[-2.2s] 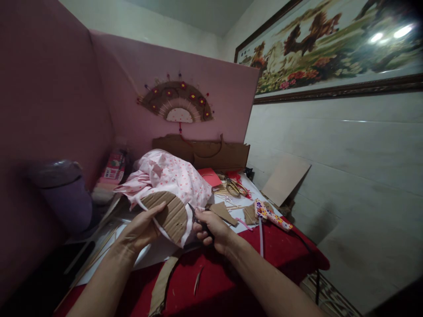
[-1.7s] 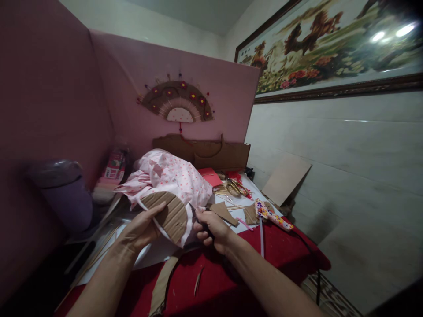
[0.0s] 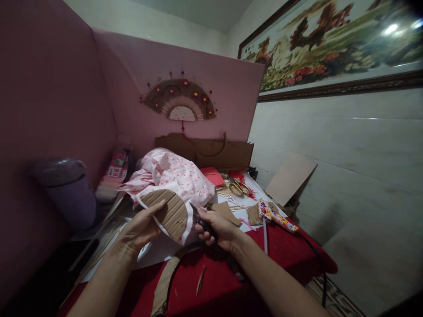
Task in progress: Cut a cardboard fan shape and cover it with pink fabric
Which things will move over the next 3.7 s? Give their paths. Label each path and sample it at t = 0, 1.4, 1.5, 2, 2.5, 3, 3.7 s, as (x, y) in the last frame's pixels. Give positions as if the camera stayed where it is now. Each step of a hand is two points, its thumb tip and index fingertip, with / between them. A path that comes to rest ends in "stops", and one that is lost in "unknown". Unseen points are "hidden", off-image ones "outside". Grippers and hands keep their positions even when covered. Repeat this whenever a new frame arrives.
right hand: (197, 210)/(199, 220) (194, 207)/(196, 216) (194, 207)/(197, 215) (194, 207)/(199, 216) (195, 208)/(198, 216) (192, 205)/(195, 214) (191, 204)/(195, 213)

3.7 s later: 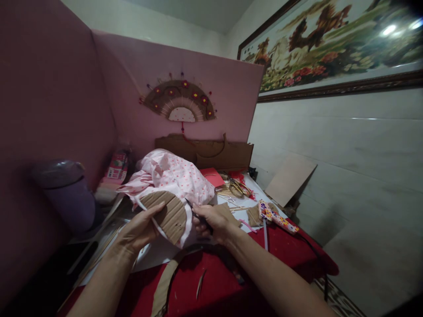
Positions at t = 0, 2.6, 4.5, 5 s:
small black thread snips: (198, 215) (187, 205) hidden hidden
right hand: (190, 205)/(195, 215) (182, 200)/(189, 211) unknown

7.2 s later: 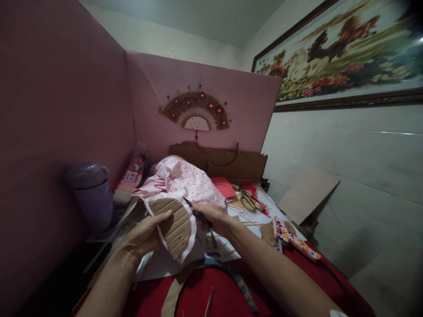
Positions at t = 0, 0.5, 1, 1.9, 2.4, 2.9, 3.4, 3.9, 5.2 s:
semicircular cardboard piece: (175, 225) (175, 226) (175, 226) (176, 227) (176, 228) (175, 228) (175, 228) (174, 223) (173, 216)
small black thread snips: (196, 211) (194, 209) (191, 206) (190, 204) (190, 204) (189, 204) (196, 206) (196, 212) (199, 221)
left hand: (174, 215)/(177, 210) (174, 216)/(176, 210) (175, 216)/(178, 211) (175, 216)/(179, 211) (175, 217)/(179, 212) (175, 217)/(179, 212) (174, 216)/(178, 211) (174, 213)/(180, 208) (169, 207)/(172, 200)

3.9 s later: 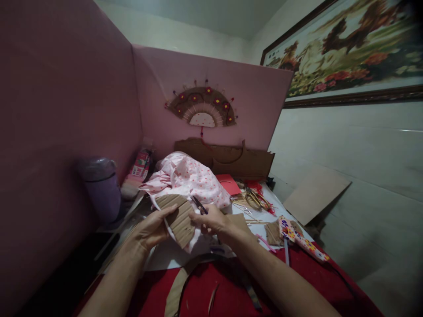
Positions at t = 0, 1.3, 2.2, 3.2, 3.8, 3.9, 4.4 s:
small black thread snips: (200, 207) (203, 216) (206, 211) (207, 213) (205, 216) (204, 216) (207, 212)
left hand: (179, 208)/(184, 203) (174, 201)/(177, 195) (180, 207)/(185, 201) (182, 208)/(188, 204) (179, 208)/(179, 204) stops
right hand: (189, 213)/(195, 218) (192, 237)/(195, 226) (195, 223)/(196, 217) (195, 223)/(197, 222) (193, 226)/(197, 225) (192, 227)/(197, 226) (207, 201)/(202, 216)

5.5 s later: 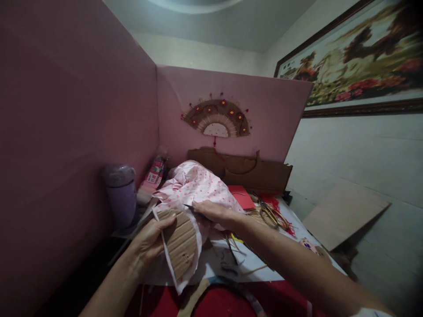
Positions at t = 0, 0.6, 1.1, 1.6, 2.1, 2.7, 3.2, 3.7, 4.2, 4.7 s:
small black thread snips: (194, 210) (189, 211) (190, 211) (189, 212) (189, 210) (188, 208) stops
left hand: (178, 220)/(179, 215) (176, 221)/(178, 217) (176, 221)/(177, 217) (177, 221)/(179, 216) (180, 219)/(181, 215) (181, 219)/(184, 214) (179, 219)/(183, 217) (181, 222)/(187, 215) (181, 224)/(187, 217) (184, 224)/(188, 220)
right hand: (190, 203)/(198, 220) (185, 206)/(194, 216) (185, 207)/(192, 219) (182, 208)/(191, 218) (185, 205)/(195, 217) (183, 202)/(193, 214) (183, 204)/(195, 215) (183, 205)/(192, 216) stops

